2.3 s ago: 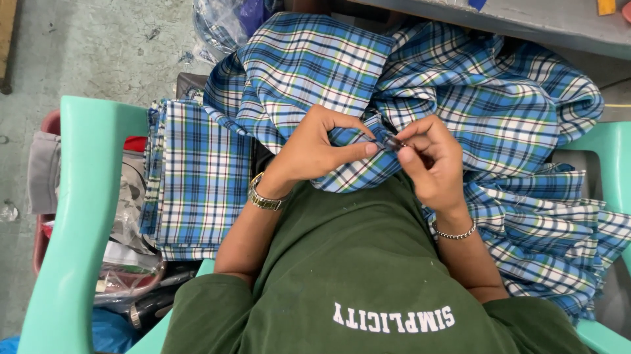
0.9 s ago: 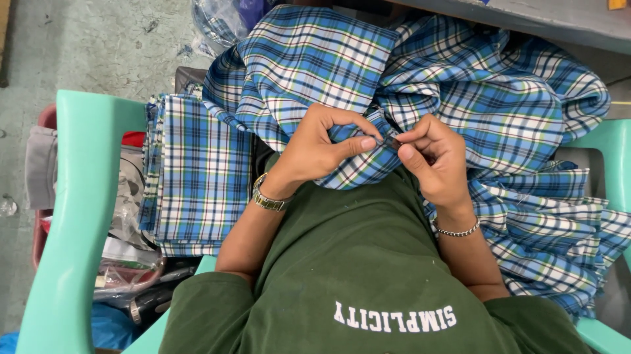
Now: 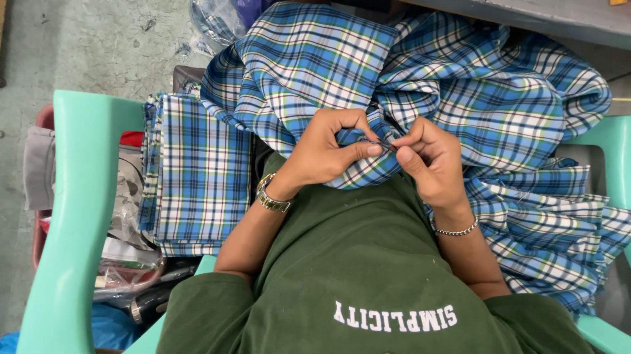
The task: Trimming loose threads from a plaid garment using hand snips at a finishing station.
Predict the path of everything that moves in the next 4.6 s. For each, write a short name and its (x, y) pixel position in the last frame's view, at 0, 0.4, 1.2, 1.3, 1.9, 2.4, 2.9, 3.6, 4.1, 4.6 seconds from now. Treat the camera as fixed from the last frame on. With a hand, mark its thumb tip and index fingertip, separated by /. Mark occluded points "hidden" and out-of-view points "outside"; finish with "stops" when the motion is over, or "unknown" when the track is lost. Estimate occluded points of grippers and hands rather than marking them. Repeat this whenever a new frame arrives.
red-handled thread snips: (392, 148) (393, 149) (408, 157) (411, 164) (402, 161) (414, 156) (418, 148) (411, 156) stops
left hand: (387, 146)/(382, 142) (388, 146)/(384, 143) (381, 144)/(380, 137) (364, 141)/(362, 133) (350, 135)/(356, 113) (376, 142)/(370, 151) (381, 154)/(386, 152) (377, 157)/(391, 148) (376, 150)/(389, 144) (376, 150)/(385, 146)
right hand: (401, 146)/(397, 149) (400, 146)/(398, 147) (393, 174)/(387, 144) (375, 177)/(387, 160) (378, 158)/(387, 169) (392, 151)/(395, 154) (409, 151)/(407, 137) (395, 157)/(408, 150) (392, 155)/(411, 147) (394, 151)/(410, 148)

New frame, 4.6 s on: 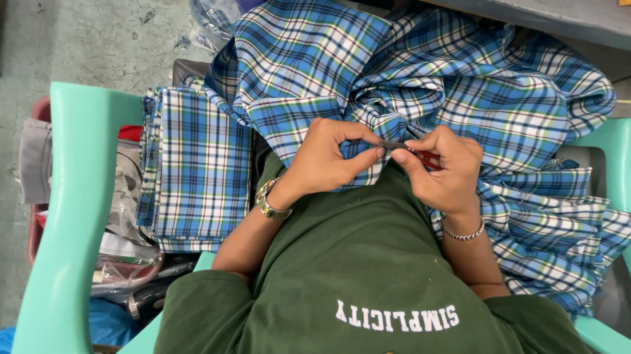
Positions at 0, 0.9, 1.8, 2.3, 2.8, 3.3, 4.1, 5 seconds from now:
red-handled thread snips: (414, 152) (414, 146) (412, 141) (425, 134) (421, 143) (457, 156) (445, 143) (439, 156)
left hand: (379, 149)/(388, 145) (377, 136)/(367, 150) (368, 133)/(357, 151) (383, 135)/(380, 137) (348, 177)/(347, 179) (351, 141)/(357, 108) (368, 121)/(366, 132) (389, 144)/(393, 144)
right hand: (396, 149)/(413, 147) (395, 146)/(415, 140) (392, 138)/(410, 132) (415, 139)/(419, 112) (395, 148)/(397, 137) (434, 148)/(443, 173) (429, 143)/(434, 132) (420, 159)/(423, 148)

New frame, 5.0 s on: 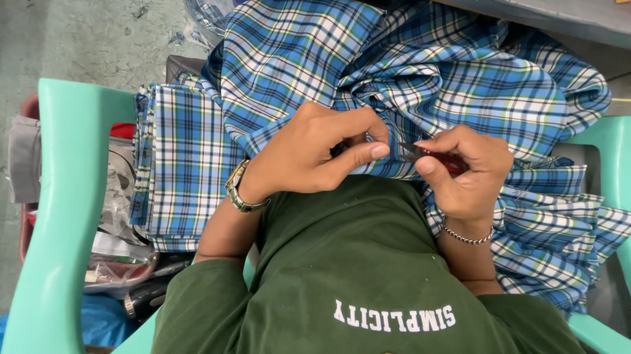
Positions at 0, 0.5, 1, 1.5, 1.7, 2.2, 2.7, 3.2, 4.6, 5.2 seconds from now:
red-handled thread snips: (436, 156) (430, 167) (423, 156) (428, 152) (428, 144) (417, 139) (420, 140) (423, 150) (419, 149) (413, 146)
left hand: (386, 145)/(390, 145) (392, 149)/(397, 152) (287, 49)/(303, 47) (388, 147)/(372, 147) (385, 131)/(384, 136) (383, 133)/(390, 132) (389, 134)/(395, 134) (395, 150)/(401, 145) (392, 150)/(400, 146) (399, 148)/(391, 158)
right hand: (416, 159)/(420, 148) (403, 164)/(410, 163) (407, 147)/(403, 156) (404, 147)/(411, 154) (406, 151)/(410, 134) (404, 137)/(407, 137) (406, 136)/(411, 136) (404, 149)/(411, 142) (400, 146)/(408, 143) (393, 146)/(403, 141)

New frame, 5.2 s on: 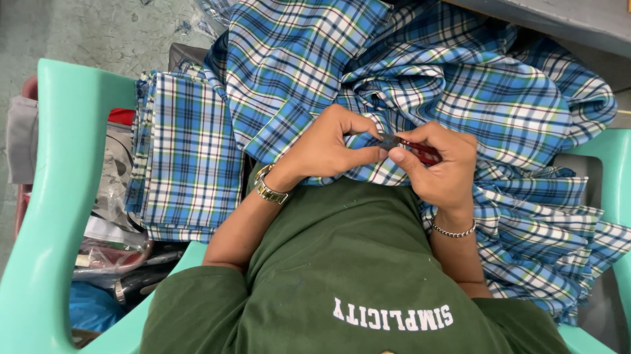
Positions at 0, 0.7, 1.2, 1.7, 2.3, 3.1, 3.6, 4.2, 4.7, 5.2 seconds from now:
blue plaid garment: (380, 93) (381, 94) (380, 94) (381, 95) (381, 94) (388, 89) (386, 81) (382, 87) (375, 92) (380, 91)
red-handled thread snips: (409, 148) (419, 127) (407, 149) (405, 151) (405, 147) (408, 144) (372, 120) (356, 115) (348, 111) (352, 110)
left hand: (393, 148)/(385, 157) (382, 147)/(383, 151) (386, 156)/(373, 162) (384, 154)/(370, 160) (382, 155)/(371, 157) (378, 154)/(366, 150) (358, 121)/(354, 125) (338, 110)/(338, 120) (341, 108)/(344, 114) (348, 104)/(351, 117)
right hand: (388, 146)/(399, 142) (428, 123)/(403, 133) (391, 153)/(399, 141) (387, 148)/(397, 146) (392, 153)/(401, 140) (394, 147)/(398, 135) (357, 121)/(365, 110) (354, 133)/(370, 101) (537, 95)/(582, 67) (495, 98)/(525, 73)

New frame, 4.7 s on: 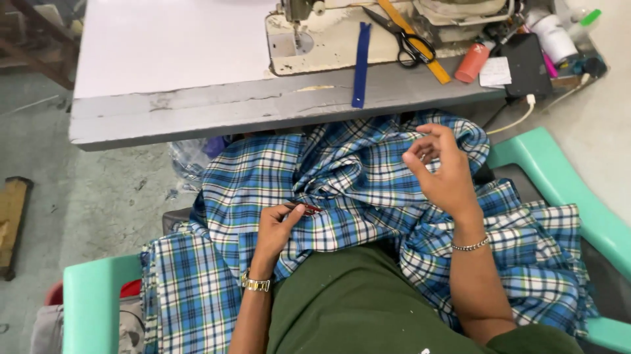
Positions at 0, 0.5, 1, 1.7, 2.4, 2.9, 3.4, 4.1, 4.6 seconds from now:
blue plaid garment: (320, 187) (321, 186) (320, 186) (323, 185) (319, 189) (320, 188) (321, 188) (295, 177) (300, 188)
red-handled thread snips: (306, 208) (305, 208) (309, 211) (315, 213) (309, 215) (308, 213) (311, 215) (298, 208) (329, 198)
left hand: (299, 209)/(304, 213) (300, 206)/(307, 213) (307, 206)/(312, 217) (315, 208)/(321, 219) (311, 207)/(310, 225) (308, 208)/(308, 222) (311, 210)/(300, 233) (291, 207)/(289, 228) (287, 238)/(283, 228)
right hand: (405, 154)/(419, 129) (384, 165)/(392, 143) (388, 159)/(392, 141) (517, 54)/(497, 39) unknown

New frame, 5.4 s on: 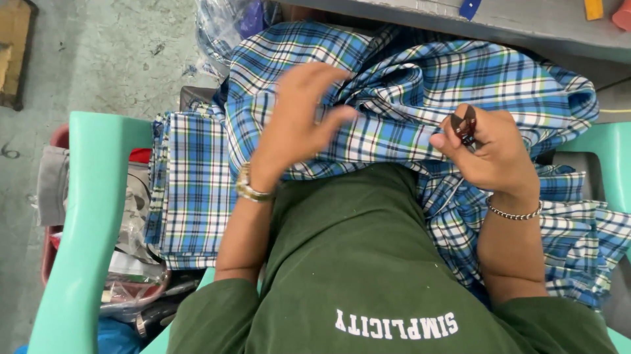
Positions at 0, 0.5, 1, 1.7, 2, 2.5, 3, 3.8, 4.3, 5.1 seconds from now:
blue plaid garment: (380, 108) (378, 118) (399, 117) (389, 102) (387, 102) (385, 103) stops
red-handled thread snips: (465, 128) (526, 121) (483, 126) (435, 131) (436, 132) (428, 130) (425, 132) (422, 138) (414, 142) (415, 140)
left hand: (355, 114)/(349, 79) (342, 165)/(302, 176) (393, 138)/(375, 135) (406, 141)/(392, 143) (401, 139)/(394, 142) (400, 139)/(393, 142) (401, 140)/(390, 142) (400, 146)/(394, 145) stops
right hand: (434, 136)/(459, 150) (478, 142)/(518, 153) (615, 85)/(617, 98) (421, 138)/(424, 132) (419, 141)/(427, 139) (411, 138)/(418, 138) (409, 138)/(416, 134) (408, 148)/(413, 145) (404, 153)/(408, 150) (403, 151)/(408, 147)

